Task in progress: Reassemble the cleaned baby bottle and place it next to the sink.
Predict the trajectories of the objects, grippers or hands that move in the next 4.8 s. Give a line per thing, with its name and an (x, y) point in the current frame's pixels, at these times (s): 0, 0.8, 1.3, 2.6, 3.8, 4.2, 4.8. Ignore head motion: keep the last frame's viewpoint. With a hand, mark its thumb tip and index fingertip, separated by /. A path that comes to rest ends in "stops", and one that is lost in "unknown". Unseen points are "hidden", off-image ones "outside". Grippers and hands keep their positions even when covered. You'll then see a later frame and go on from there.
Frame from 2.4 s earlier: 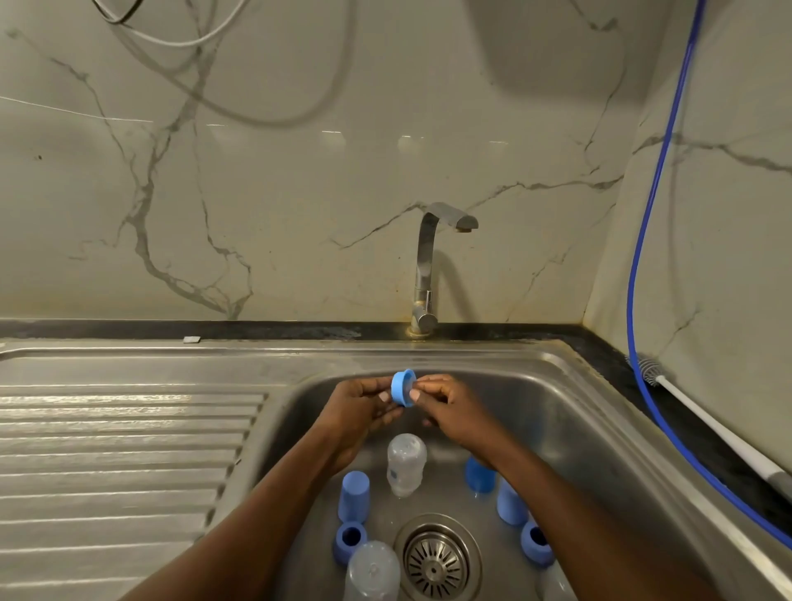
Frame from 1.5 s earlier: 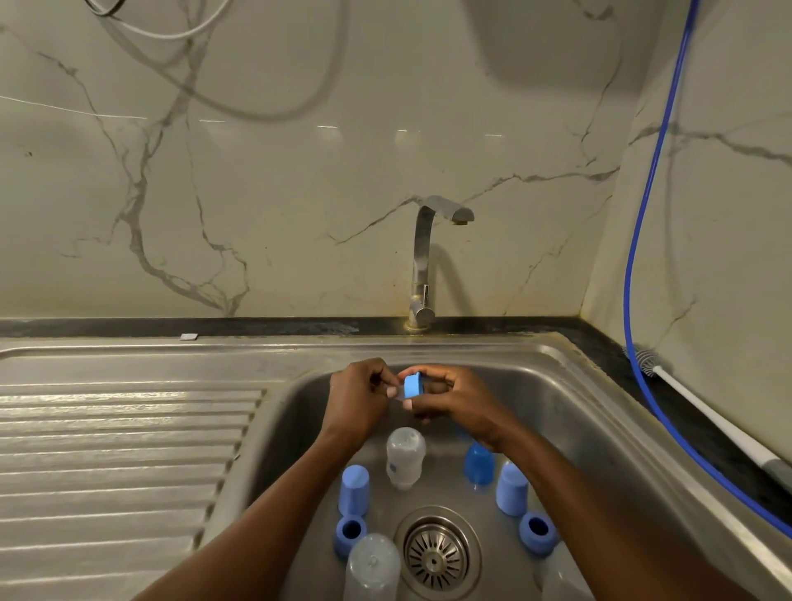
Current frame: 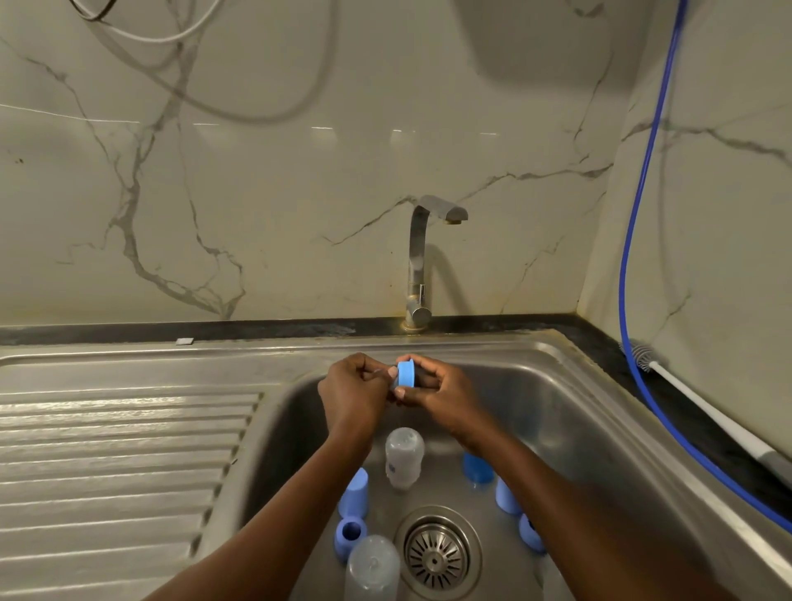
blue bottle collar with clear nipple: (406, 374) (423, 379) (476, 395) (498, 376) (423, 384) (416, 391) (422, 401)
small clear printed baby bottle: (403, 457) (403, 457) (408, 456) (416, 397) (370, 389) (372, 392) (384, 397)
left hand: (385, 369)/(384, 372) (369, 371)/(368, 372) (413, 464)/(405, 399) (404, 424)/(406, 388) (354, 385)/(356, 367) (359, 386)/(361, 368) (375, 398)/(378, 374)
right hand: (393, 392)/(399, 356) (410, 389)/(420, 362) (456, 398)/(479, 377) (479, 372)/(498, 352) (417, 397)/(417, 364) (412, 402)/(411, 370) (425, 371)/(420, 393)

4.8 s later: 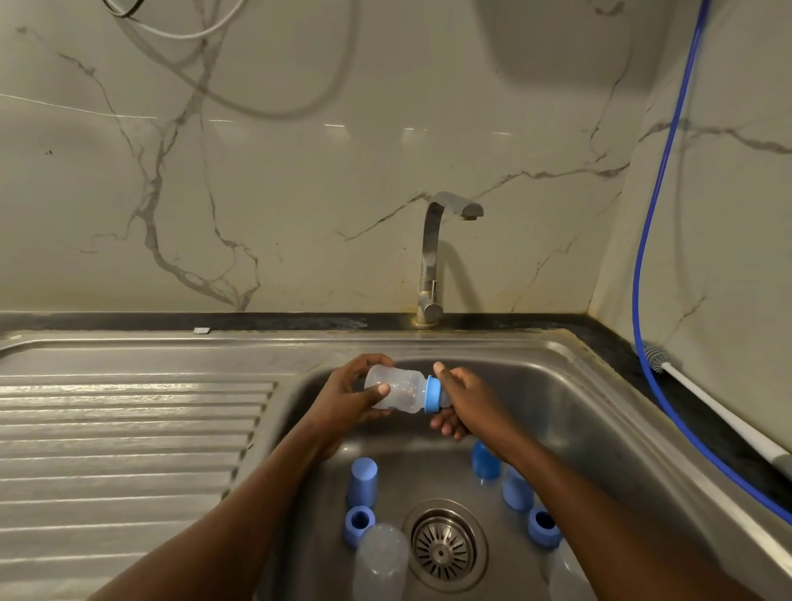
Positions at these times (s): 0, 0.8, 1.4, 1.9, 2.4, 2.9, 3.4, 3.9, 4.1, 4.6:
blue bottle collar with clear nipple: (433, 395) (422, 380) (431, 393) (444, 395) (421, 394) (409, 382) (402, 376) (419, 378) (419, 379) hidden
small clear printed baby bottle: (396, 389) (387, 386) (395, 394) (412, 385) (394, 384) (382, 375) (371, 373) (384, 379) (386, 381) (388, 384)
bright blue dome cap: (485, 461) (485, 461) (485, 461) (485, 461) (484, 465) (467, 364) (455, 397) (449, 379) (439, 379) (437, 379)
left hand: (387, 391)/(390, 367) (377, 380)/(381, 366) (388, 390)/(389, 373) (406, 391)/(408, 364) (390, 389)/(391, 360) (380, 381)/(380, 354) (368, 378)/(363, 352) (379, 379)/(376, 359) (382, 382)/(380, 363) (388, 387)/(384, 370)
right hand: (437, 365)/(431, 387) (415, 392)/(423, 371) (421, 384)/(424, 384) (439, 378)/(441, 385) (479, 456)/(465, 424) (459, 368)/(468, 357) (452, 401)/(451, 373) (446, 388)/(445, 357) (437, 388)/(434, 358) (432, 382)/(429, 358)

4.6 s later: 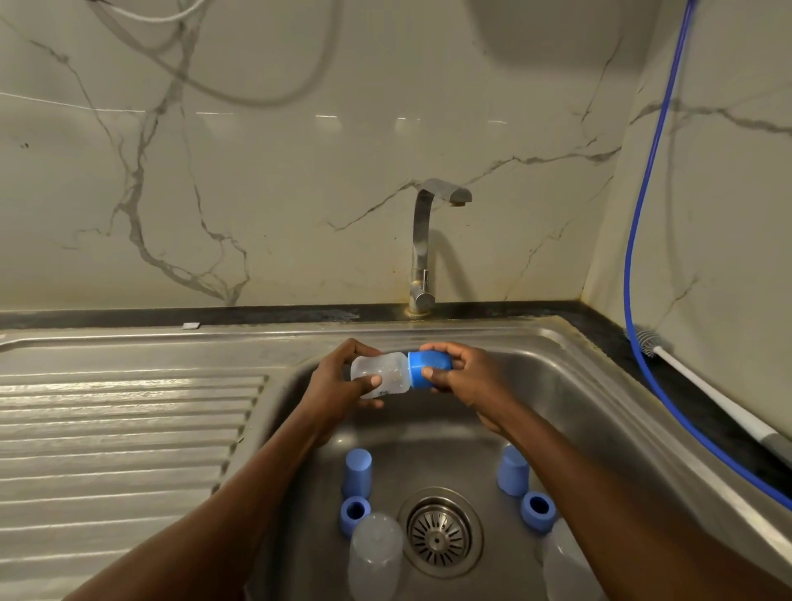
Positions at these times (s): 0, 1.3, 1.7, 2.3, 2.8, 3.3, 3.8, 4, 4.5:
small clear printed baby bottle: (381, 374) (249, 333) stops
bright blue dome cap: (429, 368) (242, 288) stops
clear plastic baby bottle: (375, 556) (375, 556) (375, 556) (375, 556) (375, 556) (375, 556) (375, 556) (375, 556) (423, 392)
left hand: (380, 378)/(375, 360) (264, 332)/(243, 308) (265, 337)/(237, 310) (301, 311)/(289, 285) (427, 279)/(412, 256) (422, 276)/(419, 280) (416, 450)/(422, 427) (392, 558)/(413, 502) (416, 389)/(405, 373)
right hand: (424, 371)/(421, 347) (420, 355)/(430, 350) (424, 358)/(434, 351) (441, 343)/(443, 340) (458, 377)/(453, 373) (458, 377)/(451, 375) (461, 380)/(449, 374) (454, 387)/(445, 380) (469, 353)/(473, 353)

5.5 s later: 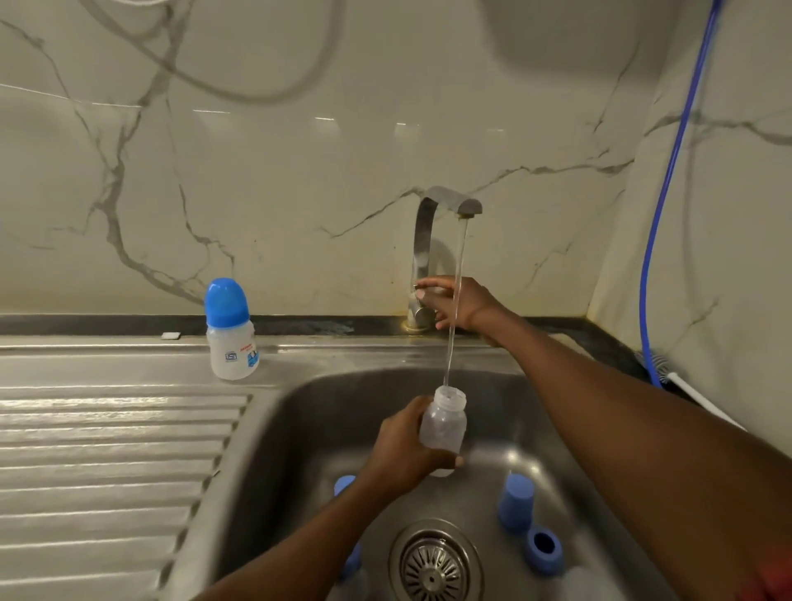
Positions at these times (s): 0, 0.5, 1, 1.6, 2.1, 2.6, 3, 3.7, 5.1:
clear plastic baby bottle: (443, 427) (441, 427) (440, 427) (438, 426) (436, 425) (436, 414) (446, 401) (426, 403) (439, 404)
left hand: (464, 459)/(443, 404) (462, 457)/(442, 403) (461, 455)/(438, 403) (459, 452)/(435, 398) (456, 452)/(433, 398) (462, 442)/(437, 391) (455, 438)/(446, 392) (434, 430)/(430, 392) (457, 439)/(442, 399)
right hand: (416, 291)/(414, 284) (420, 279)/(422, 286) (418, 281)/(423, 287) (414, 282)/(421, 289) (432, 272)/(432, 283) (428, 400)/(435, 378) (433, 415)/(445, 376) (418, 414)/(433, 369) (459, 368)/(442, 364)

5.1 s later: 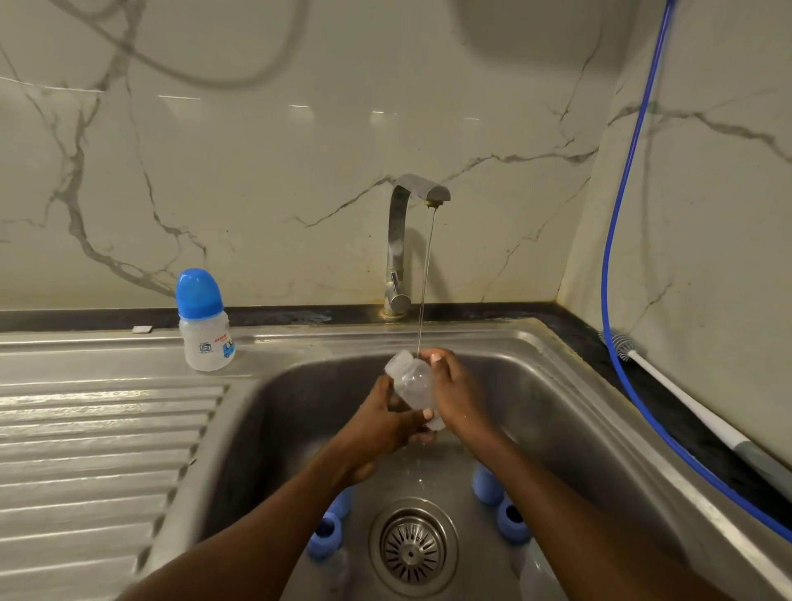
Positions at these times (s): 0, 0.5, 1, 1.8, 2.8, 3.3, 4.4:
clear plastic baby bottle: (416, 387) (409, 377) (415, 379) (432, 376) (421, 391) (430, 475) outside
left hand: (432, 419)/(419, 382) (386, 371)/(404, 383) (410, 401)/(419, 397) (404, 379)/(415, 368) (367, 360)/(375, 361) (368, 362)/(371, 363) (379, 375)/(366, 359)
right hand: (434, 351)/(418, 348) (392, 388)/(402, 352) (420, 359)/(421, 329) (414, 388)/(430, 362) (398, 397)/(414, 374) (443, 491)/(435, 439) outside/(352, 563)

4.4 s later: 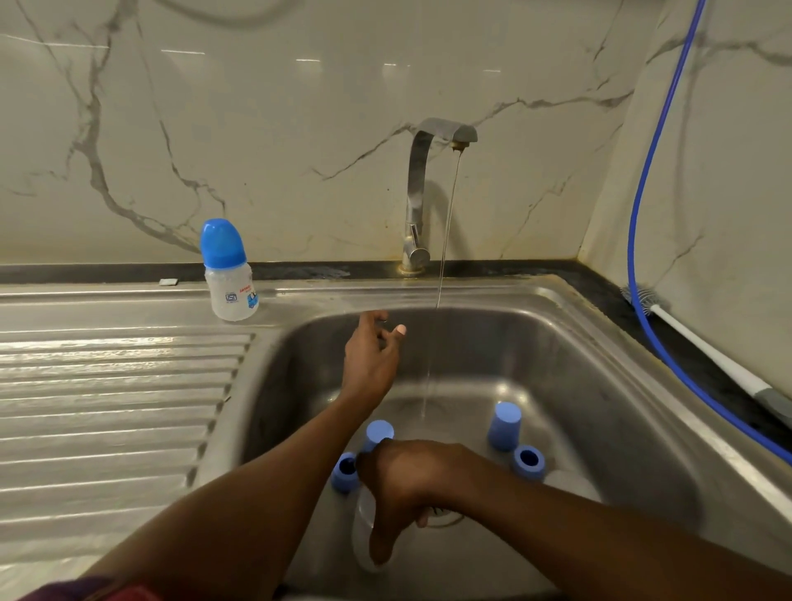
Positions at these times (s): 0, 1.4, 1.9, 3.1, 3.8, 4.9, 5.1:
clear plastic baby bottle: (368, 527) (377, 507) stops
clear silicone nipple: hidden (374, 468) (432, 334) (425, 326) (444, 321) (434, 310) (432, 318)
left hand: (399, 326)/(386, 312) (390, 319)/(389, 318) (430, 344)/(431, 321) (422, 343)/(431, 332) (429, 345)/(430, 336) (430, 345)/(435, 327) (430, 348)/(436, 327)
right hand: (381, 550)/(376, 493) (378, 450)/(387, 447) (444, 342)/(436, 340) (423, 326)/(413, 308) (427, 318)/(430, 304) (437, 312)/(432, 291) (438, 316)/(433, 301)

